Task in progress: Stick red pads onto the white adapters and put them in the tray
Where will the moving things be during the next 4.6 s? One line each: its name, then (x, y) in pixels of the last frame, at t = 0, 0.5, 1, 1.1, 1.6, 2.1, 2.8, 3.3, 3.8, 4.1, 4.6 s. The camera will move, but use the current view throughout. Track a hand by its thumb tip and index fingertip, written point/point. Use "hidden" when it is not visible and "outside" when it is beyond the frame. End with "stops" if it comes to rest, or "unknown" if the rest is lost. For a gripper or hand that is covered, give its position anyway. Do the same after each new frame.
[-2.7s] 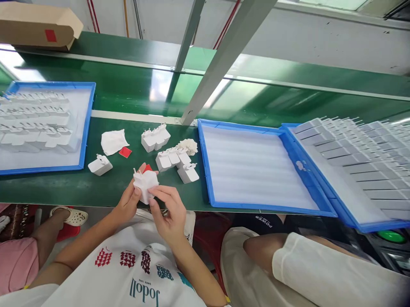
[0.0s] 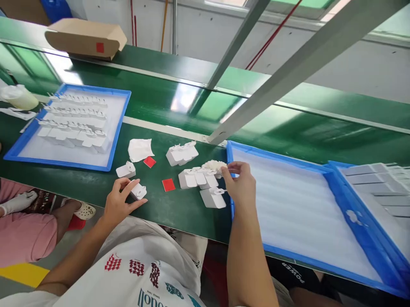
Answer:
white plug adapter: (138, 192) (130, 185) (127, 178) stops
red square pad with grey back: (168, 185) (168, 185) (166, 185) (166, 184) (159, 187) (161, 189) (158, 196) (156, 198) (153, 193) (150, 173) (142, 169)
left hand: (143, 197)/(138, 180) (127, 189)/(127, 181) (136, 181)/(127, 159) (137, 182)/(130, 160) (146, 189)/(140, 184) (150, 188)/(147, 187) (153, 195)/(156, 199) (146, 196)/(153, 206) (149, 198)/(152, 199) (126, 170)/(128, 165) (135, 168)/(136, 170)
right hand: (223, 167)/(227, 166) (223, 165)/(224, 164) (163, 190)/(167, 178) (164, 187)/(168, 177) (164, 184)/(157, 179) (169, 192)/(163, 187) (156, 201)/(152, 187) (155, 204)/(148, 199) (152, 194)/(149, 192) (149, 171)/(149, 170) (140, 164)/(143, 168)

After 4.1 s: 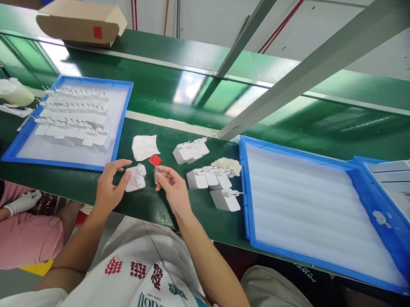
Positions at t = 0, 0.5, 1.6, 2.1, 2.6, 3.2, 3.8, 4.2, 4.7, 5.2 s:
white plug adapter: (135, 183) (135, 183) (135, 183) (135, 183) (135, 183) (138, 187) (56, 154) (59, 152) (39, 151) (47, 156)
white plug adapter: (136, 172) (136, 171) (139, 172) (139, 174) (138, 173) (138, 174) (60, 145) (62, 144) (41, 143) hidden
red square pad with grey back: (157, 174) (147, 166) (152, 161) (154, 168) (148, 170) (167, 183) (155, 193) (159, 192) (173, 190) (174, 195)
left hand: (130, 172)/(132, 165) (140, 169)/(141, 170) (140, 168)/(142, 169) (141, 170)/(143, 171) (140, 170)/(142, 170) (144, 194)/(141, 162) (76, 152)/(47, 141) (72, 153)/(41, 140) (57, 152)/(18, 140) (129, 177)/(124, 167)
right hand: (156, 172)/(155, 171) (145, 164)/(148, 168) (151, 160)/(154, 164) (152, 166)/(154, 169) (148, 164)/(152, 167) (171, 180)/(170, 179) (163, 187)/(163, 185) (163, 186)/(163, 184) (168, 184)/(166, 180) (197, 188)/(206, 179)

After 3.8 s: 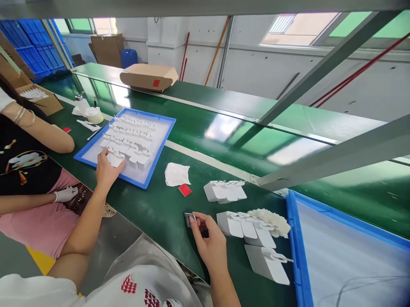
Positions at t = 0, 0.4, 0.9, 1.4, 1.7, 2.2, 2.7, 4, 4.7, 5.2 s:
white plug adapter: (114, 160) (114, 159) (101, 155) (123, 163) stops
white plug adapter: (117, 154) (116, 154) (103, 149) hidden hidden hidden hidden hidden hidden hidden
red square pad with grey back: (190, 219) (192, 219) (205, 221) (197, 216) stops
white plug adapter: (230, 224) (230, 224) (230, 224) (230, 224) (230, 222) (219, 221) (226, 238) (203, 224) (222, 240) (225, 244)
left hand: (123, 162)/(108, 149) (120, 162)/(104, 147) (109, 158)/(90, 144) (163, 197)/(160, 186) (213, 232)/(216, 214) (215, 228)/(214, 215) (219, 246)/(221, 228) (212, 228)/(209, 211) (215, 235)/(224, 222) (211, 238)/(231, 224)
right hand: (192, 218)/(191, 216) (192, 217)/(192, 215) (198, 216)/(196, 212) (231, 233)/(243, 226) (222, 234)/(228, 225) (234, 233)/(235, 225) (246, 250)/(250, 251) (290, 218)/(292, 227) (238, 246)/(232, 232) (232, 250)/(237, 255)

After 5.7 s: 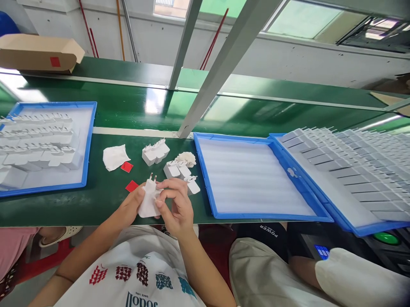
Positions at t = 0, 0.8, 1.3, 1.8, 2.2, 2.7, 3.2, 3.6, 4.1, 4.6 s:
red square pad with grey back: (132, 186) (132, 186) (132, 186) (131, 187) (130, 193) (130, 197) (130, 195) (128, 197) (128, 190) (146, 194)
white plug adapter: (149, 200) (133, 186) (126, 188) (112, 193) (111, 194) (114, 197) (115, 194) (115, 194) (113, 194) (108, 202)
left hand: (143, 187)/(159, 184) (144, 206)/(142, 172) (143, 204)/(132, 178) (127, 196)/(115, 190) (123, 202)/(121, 191) (126, 204)/(123, 194) (125, 202)/(126, 194) (125, 203)/(126, 194) (125, 203)/(125, 193) (122, 204)/(121, 193)
right hand: (159, 198)/(157, 202) (192, 158)/(192, 160) (205, 153)/(201, 155) (128, 194)/(131, 183) (131, 191)/(132, 192) (131, 190)/(128, 192) (129, 194)/(129, 198) (130, 194)/(131, 198) (129, 193)/(129, 198) (146, 189)/(148, 192)

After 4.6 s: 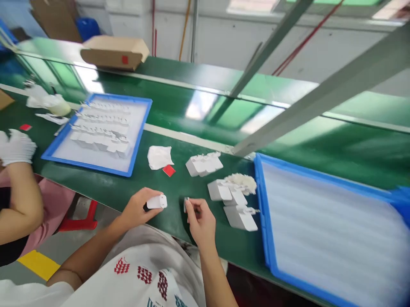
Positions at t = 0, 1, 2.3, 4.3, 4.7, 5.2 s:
white plug adapter: (156, 202) (72, 149) stops
white plug adapter: (195, 166) (195, 166) (185, 198) (200, 217) (206, 217) (212, 220)
left hand: (159, 205)/(160, 194) (119, 160)/(114, 153) (183, 204)/(183, 179) (193, 212)/(192, 196) (182, 197)/(193, 190) (192, 211)/(198, 199)
right hand: (188, 199)/(187, 202) (195, 180)/(202, 166) (197, 199)/(198, 196) (205, 219)/(199, 200) (202, 212)/(208, 207) (207, 216)/(207, 218)

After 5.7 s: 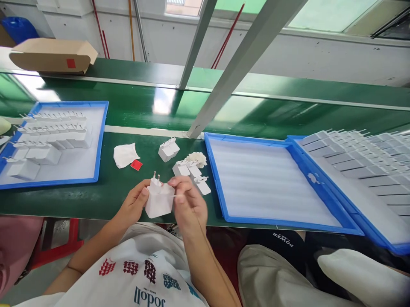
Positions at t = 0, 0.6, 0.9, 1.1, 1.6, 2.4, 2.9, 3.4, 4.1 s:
white plug adapter: (159, 199) (142, 187) (137, 184) (134, 185) (50, 167) (36, 165) (33, 170) stops
white plug adapter: (166, 152) (166, 152) (166, 152) (166, 152) (166, 152) (164, 152) (140, 180) (143, 197) (146, 201)
left hand: (146, 186)/(159, 185) (148, 201)/(145, 176) (147, 198)/(138, 168) (146, 196)/(137, 172) (69, 164)/(56, 163) (48, 160)/(20, 161) (144, 192)/(137, 169) (148, 206)/(151, 184) (153, 202)/(150, 190)
right hand: (179, 192)/(175, 196) (203, 157)/(204, 159) (200, 156)/(197, 154) (199, 156)/(197, 156) (215, 157)/(216, 152) (171, 155)/(160, 144) (143, 189)/(129, 165) (150, 192)/(146, 191) (156, 192)/(154, 194)

